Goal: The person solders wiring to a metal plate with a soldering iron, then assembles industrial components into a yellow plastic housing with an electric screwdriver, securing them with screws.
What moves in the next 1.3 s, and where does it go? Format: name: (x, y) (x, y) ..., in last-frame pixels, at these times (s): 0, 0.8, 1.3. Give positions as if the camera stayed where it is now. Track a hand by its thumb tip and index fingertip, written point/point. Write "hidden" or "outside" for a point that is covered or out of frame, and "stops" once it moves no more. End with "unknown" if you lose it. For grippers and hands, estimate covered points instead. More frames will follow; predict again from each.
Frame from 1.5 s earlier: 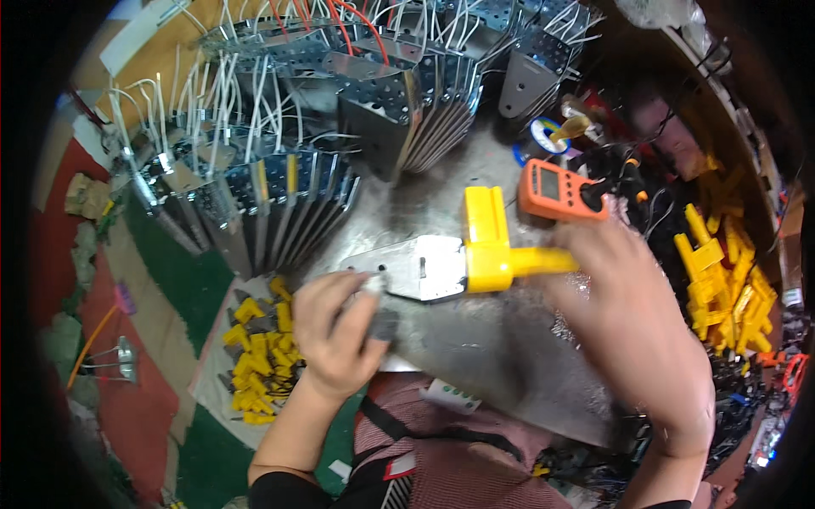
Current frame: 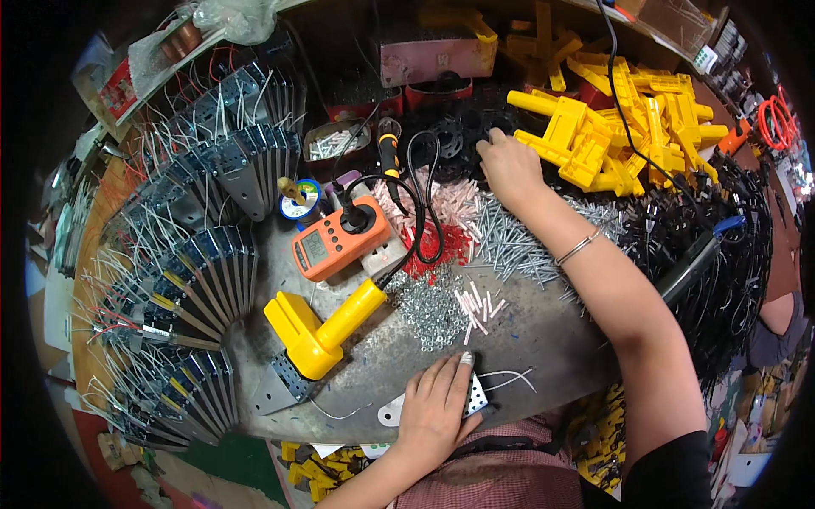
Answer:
perforated metal plate with white wires: (436, 402) (419, 395) (432, 392)
black plastic ring: hidden (524, 357) (504, 376)
left hand: (477, 417)/(468, 359) (455, 399)/(448, 341) (484, 407)/(502, 355)
right hand: (487, 164)/(487, 155) (537, 361)/(537, 349) (510, 389)/(517, 381)

